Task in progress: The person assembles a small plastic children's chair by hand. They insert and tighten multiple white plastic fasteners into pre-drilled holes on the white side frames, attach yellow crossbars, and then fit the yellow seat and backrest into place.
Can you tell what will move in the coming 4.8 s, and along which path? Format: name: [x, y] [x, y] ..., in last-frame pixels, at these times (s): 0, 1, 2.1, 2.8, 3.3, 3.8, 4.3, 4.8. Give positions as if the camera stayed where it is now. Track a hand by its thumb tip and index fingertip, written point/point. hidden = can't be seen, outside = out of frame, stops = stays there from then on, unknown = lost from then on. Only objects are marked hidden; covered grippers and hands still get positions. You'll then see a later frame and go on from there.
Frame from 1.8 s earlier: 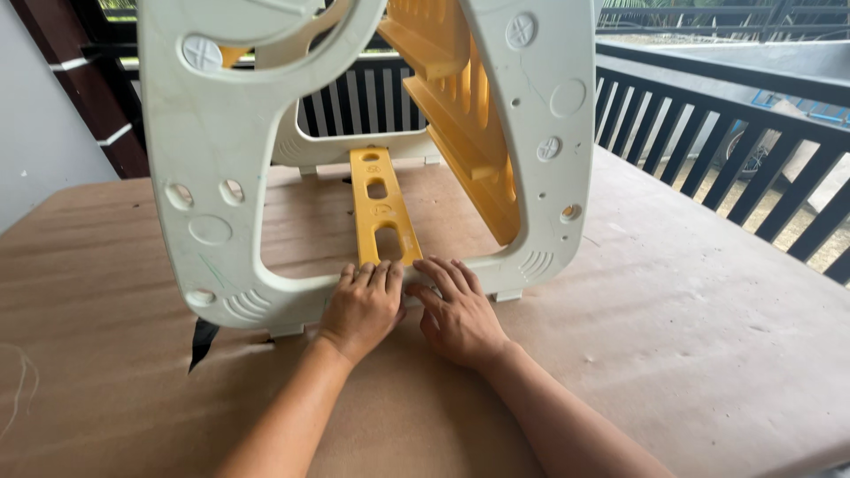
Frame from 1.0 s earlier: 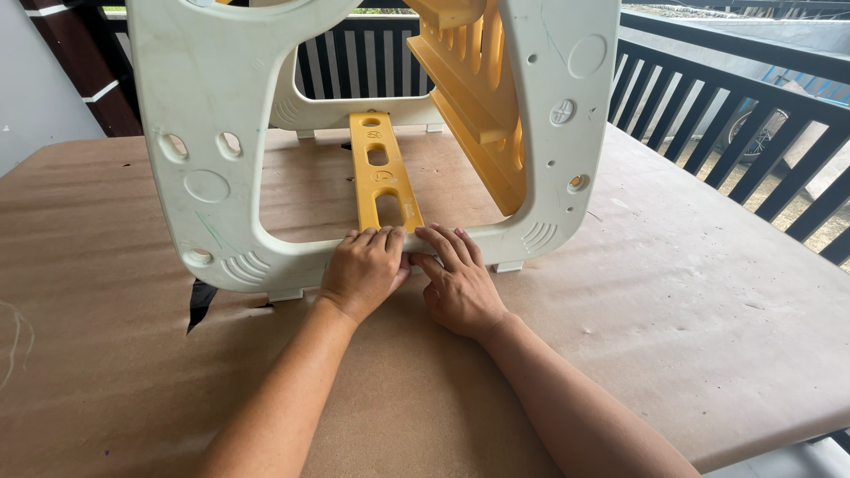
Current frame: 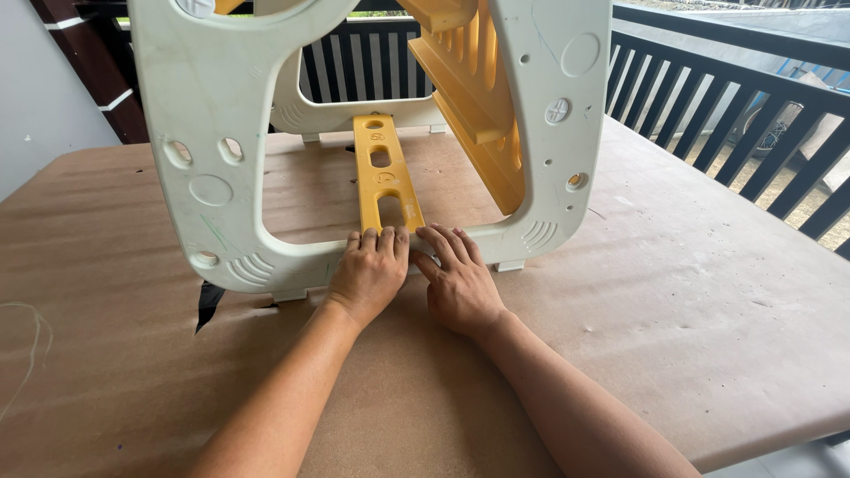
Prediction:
white and yellow plastic children's chair: [376, 122] [375, 139] [364, 131] [371, 81] [372, 96] [346, 14] [388, 2] outside
left hand: [393, 248]/[395, 224] [393, 252]/[397, 228] [392, 260]/[386, 231] [351, 260]/[278, 286] [243, 217]/[235, 208] [247, 276]/[183, 205] [209, 196]/[176, 173] [312, 46]/[335, 31]
right hand: [439, 280]/[412, 254] [428, 276]/[406, 250] [428, 281]/[407, 257] [537, 109]/[551, 87] [288, 176]/[329, 169] [570, 68]/[620, 45] [622, 170]/[630, 170] [522, 72]/[523, 55]

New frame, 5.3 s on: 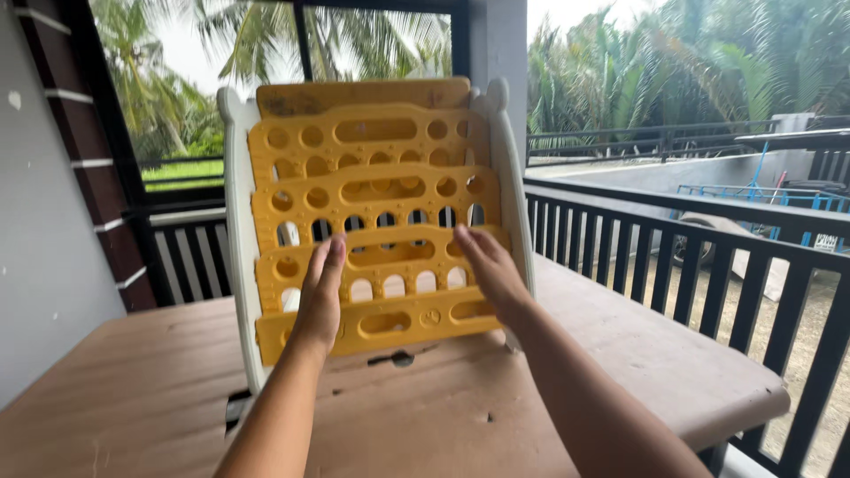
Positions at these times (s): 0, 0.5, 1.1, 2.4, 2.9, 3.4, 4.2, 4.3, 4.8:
white and yellow plastic children's chair: [375, 226] [375, 226] [380, 209] [435, 223] [430, 233] [376, 225] [398, 219] [399, 216] [384, 225]
yellow seat panel with whiteboard side: [364, 97] [365, 90] [365, 85] hidden hidden [431, 139] [396, 135] [394, 131] [382, 129]
left hand: [332, 241]/[344, 230] [325, 285]/[288, 263] [223, 349]/[211, 330] [306, 267]/[323, 282] [307, 322]/[309, 316] [257, 271]/[236, 248] [322, 323]/[287, 252] [299, 313]/[278, 239] [292, 290]/[248, 244]
right hand: [460, 229]/[456, 231] [529, 233]/[541, 230] [506, 171]/[490, 177] [364, 233]/[395, 223] [532, 199]/[534, 200] [395, 236]/[405, 229] [549, 260]/[557, 267] [548, 265]/[559, 271] [501, 277]/[531, 248]

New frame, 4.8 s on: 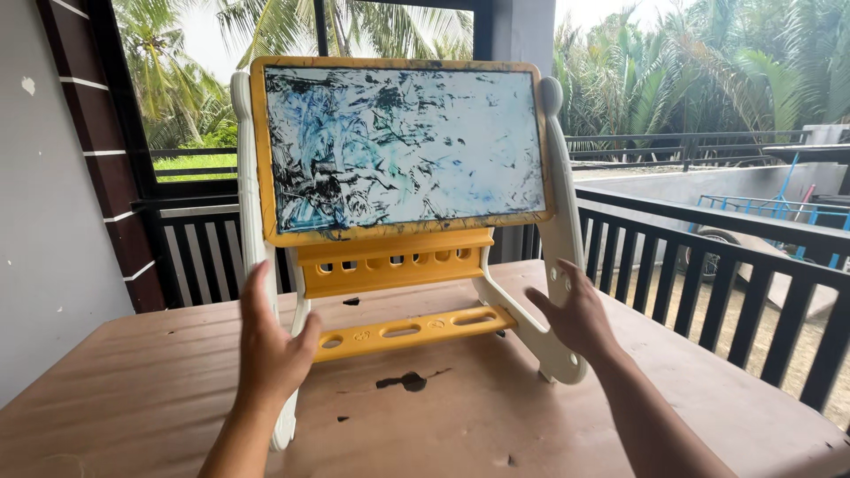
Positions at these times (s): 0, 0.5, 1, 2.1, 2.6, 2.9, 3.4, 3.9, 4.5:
yellow seat panel with whiteboard side: [402, 149] [402, 149] [402, 112] [408, 155] [427, 166] [417, 173] [420, 205] [410, 172] [429, 166]
left hand: [309, 312]/[263, 265] [392, 205]/[379, 195] [390, 215]/[373, 217] [419, 219]/[405, 216] [371, 212]/[370, 211] [197, 204]/[243, 230] [268, 223]/[282, 219] [275, 189]/[287, 194] [417, 175]/[391, 161]
right hand: [531, 295]/[564, 263] [467, 194]/[483, 177] [423, 87]/[444, 28] [446, 125]/[451, 77] [471, 180]/[483, 155] [450, 162]/[482, 173] [505, 153]/[520, 153] [549, 173]/[563, 196] [485, 177]/[503, 168]

